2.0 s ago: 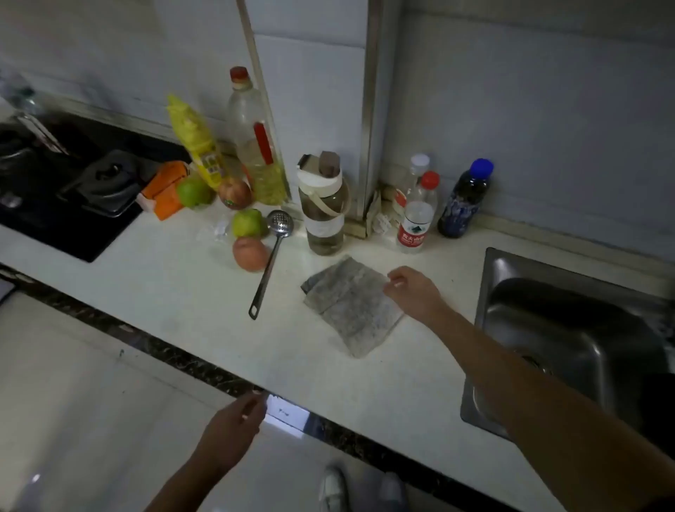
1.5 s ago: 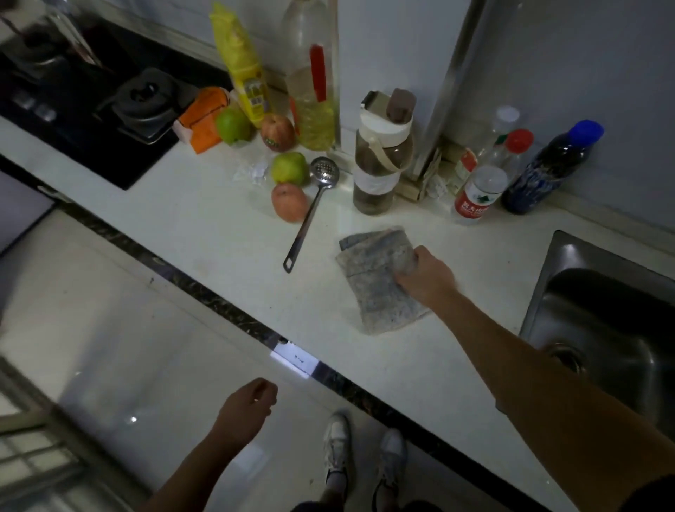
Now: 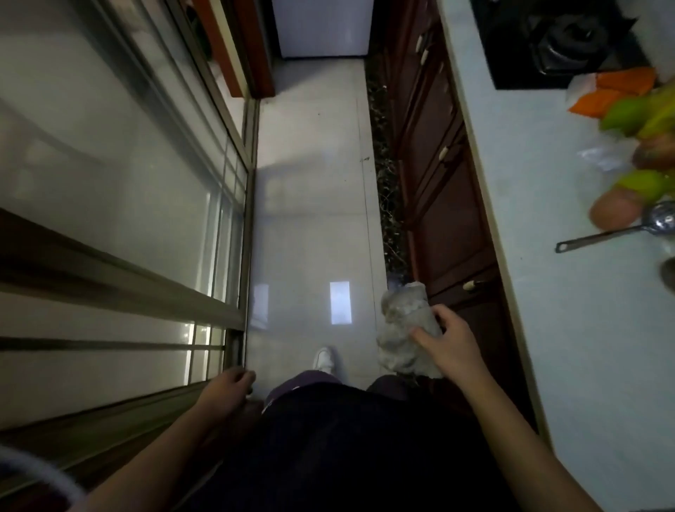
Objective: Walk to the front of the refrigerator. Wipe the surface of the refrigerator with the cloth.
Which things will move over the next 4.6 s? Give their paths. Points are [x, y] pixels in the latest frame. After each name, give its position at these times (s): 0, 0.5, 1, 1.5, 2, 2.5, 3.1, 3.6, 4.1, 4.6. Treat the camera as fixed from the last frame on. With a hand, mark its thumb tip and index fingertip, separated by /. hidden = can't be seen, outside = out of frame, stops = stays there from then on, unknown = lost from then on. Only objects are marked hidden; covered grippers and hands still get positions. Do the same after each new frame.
grey cleaning cloth: [408, 330] [397, 225] [350, 91] outside outside outside outside outside outside outside
left hand: [252, 374]/[252, 391] [260, 279]/[260, 290] [243, 211]/[246, 221] [247, 69]/[248, 76] [252, 19]/[257, 17] outside outside outside outside outside
right hand: [410, 329]/[417, 323] [400, 235]/[406, 231] [354, 105]/[359, 104] [353, 16]/[358, 14] outside outside outside outside outside outside

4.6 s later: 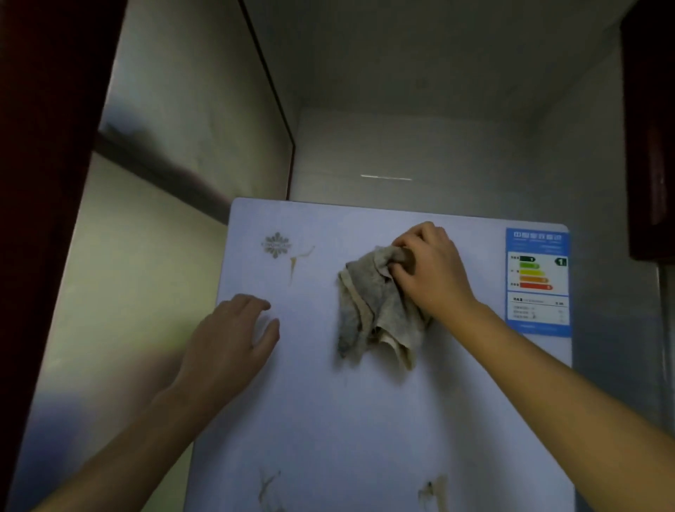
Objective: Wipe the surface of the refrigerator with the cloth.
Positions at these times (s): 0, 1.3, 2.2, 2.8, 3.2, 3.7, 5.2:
grey cleaning cloth: [384, 304] [370, 311] [330, 296] [329, 278] [335, 275] [371, 313] [339, 386]
left hand: [276, 322]/[267, 313] [276, 353]/[271, 318] [266, 350]/[259, 318] [264, 352]/[259, 319] [265, 352]/[260, 318] [265, 354]/[260, 318] [270, 365]/[264, 329]
right hand: [394, 263]/[398, 253] [352, 313]/[359, 279] [322, 293]/[313, 268] [322, 274]/[314, 250] [325, 270]/[321, 245] [364, 309]/[364, 280] [330, 381]/[326, 350]

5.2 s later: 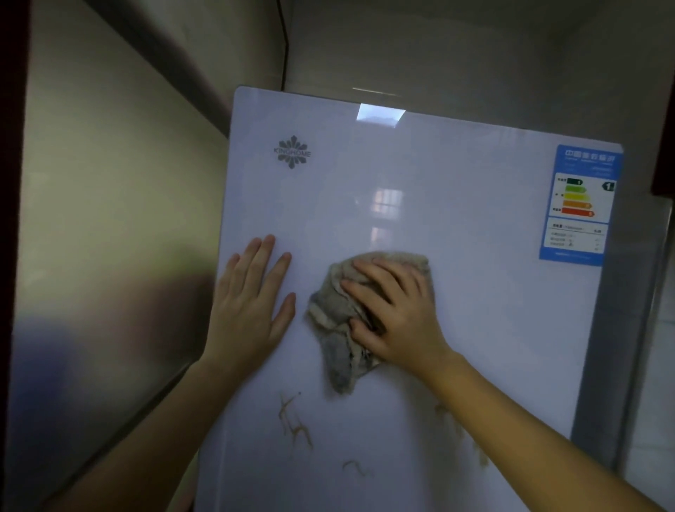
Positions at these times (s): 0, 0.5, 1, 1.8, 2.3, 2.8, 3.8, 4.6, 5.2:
grey cleaning cloth: [365, 311] [333, 381] [352, 375] [457, 374] [479, 391] [483, 401] [401, 433] [337, 413] [327, 426]
left hand: [289, 289]/[280, 251] [272, 323]/[262, 289] [276, 324]/[263, 288] [340, 335]/[323, 293] [337, 363]/[325, 326] [342, 368]/[325, 326] [258, 410]/[239, 373] [245, 438]/[232, 400] [245, 440]/[233, 400]
right hand: [355, 307]/[351, 275] [326, 381]/[314, 351] [344, 377]/[333, 341] [450, 363]/[450, 336] [470, 378]/[475, 352] [471, 393]/[480, 367] [390, 428]/[391, 397] [333, 406]/[328, 375] [320, 419]/[319, 387]

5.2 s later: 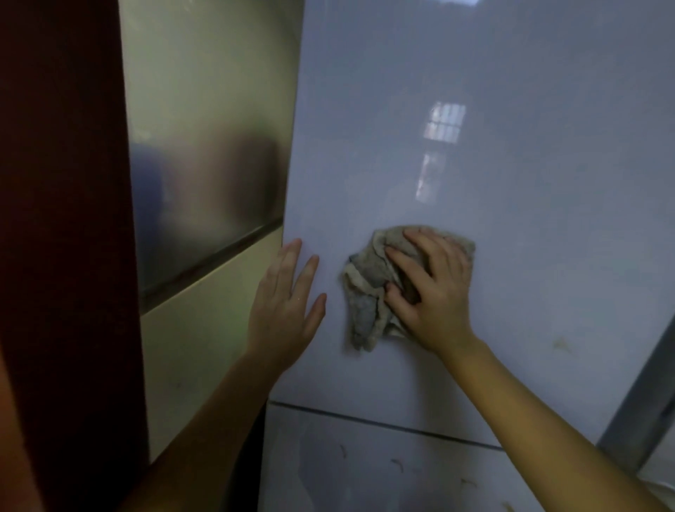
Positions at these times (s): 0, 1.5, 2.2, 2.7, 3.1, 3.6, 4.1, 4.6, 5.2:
grey cleaning cloth: [400, 282] [557, 351] [613, 359] [594, 388] [633, 278] [577, 334] [555, 217] [458, 332] [407, 308]
left hand: [319, 288]/[308, 252] [411, 301]/[404, 265] [453, 306]/[441, 268] [461, 306]/[446, 265] [461, 307]/[447, 264] [452, 303]/[443, 265] [414, 227]/[401, 185] [387, 247]/[380, 208] [331, 274]/[329, 239]
right hand: [393, 275]/[394, 245] [558, 340]/[575, 315] [611, 343]/[628, 319] [587, 373]/[595, 347] [634, 254]/[650, 225] [572, 316]/[568, 288] [548, 194]/[563, 159] [446, 334]/[444, 303] [391, 310]/[401, 270]

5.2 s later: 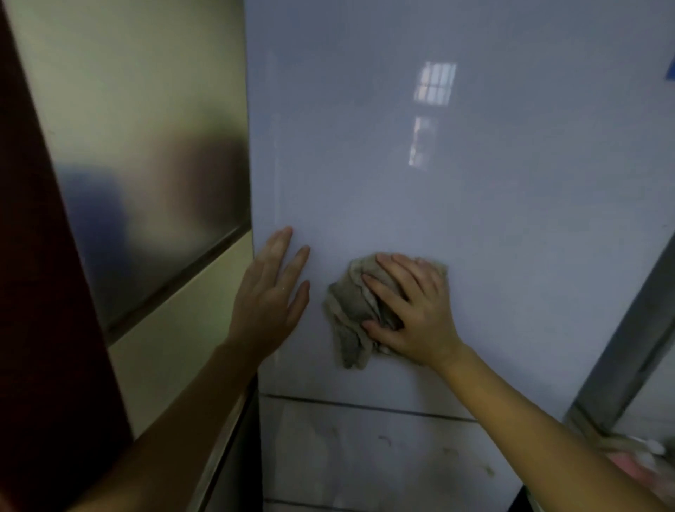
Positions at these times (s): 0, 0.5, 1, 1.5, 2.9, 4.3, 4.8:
grey cleaning cloth: [380, 305] [377, 313] [381, 325] [389, 348] [372, 463] [336, 447] [348, 441]
left hand: [304, 277]/[299, 243] [310, 291]/[300, 254] [302, 342]/[295, 307] [305, 373]/[294, 341] [301, 458]/[292, 429] [296, 458]/[288, 436] [296, 459]/[289, 436]
right hand: [365, 308]/[373, 269] [365, 312]/[368, 278] [368, 323]/[371, 292] [375, 344]/[377, 315] [358, 466]/[368, 437] [330, 446]/[326, 427] [338, 438]/[340, 418]

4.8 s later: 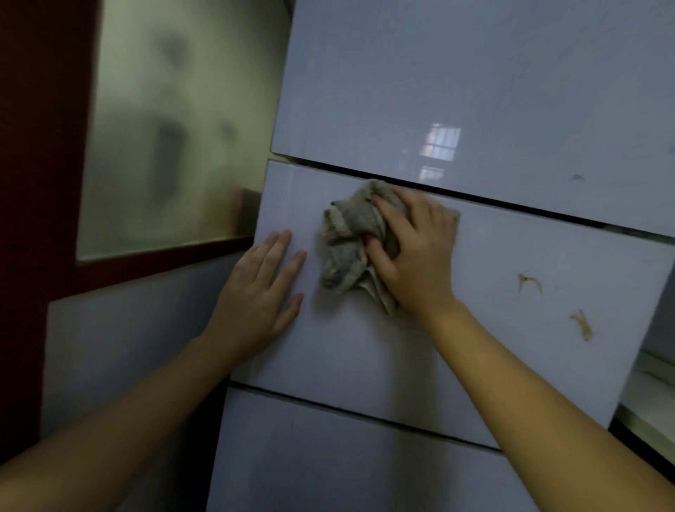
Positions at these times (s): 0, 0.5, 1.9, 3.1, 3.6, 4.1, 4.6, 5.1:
grey cleaning cloth: [383, 242] [451, 352] [574, 322] [535, 315] [533, 357] [413, 323] [338, 222] [370, 242]
left hand: [298, 288]/[295, 247] [353, 288]/[351, 249] [391, 290]/[388, 251] [399, 293]/[388, 253] [376, 290]/[365, 249] [297, 310]/[287, 271] [290, 313]/[281, 275] [290, 315]/[283, 274]
right hand: [370, 233]/[378, 198] [445, 333]/[454, 303] [576, 303]/[604, 270] [527, 304]/[541, 264] [538, 344]/[557, 307] [402, 311]/[411, 275] [334, 211]/[328, 189] [358, 243]/[366, 205]

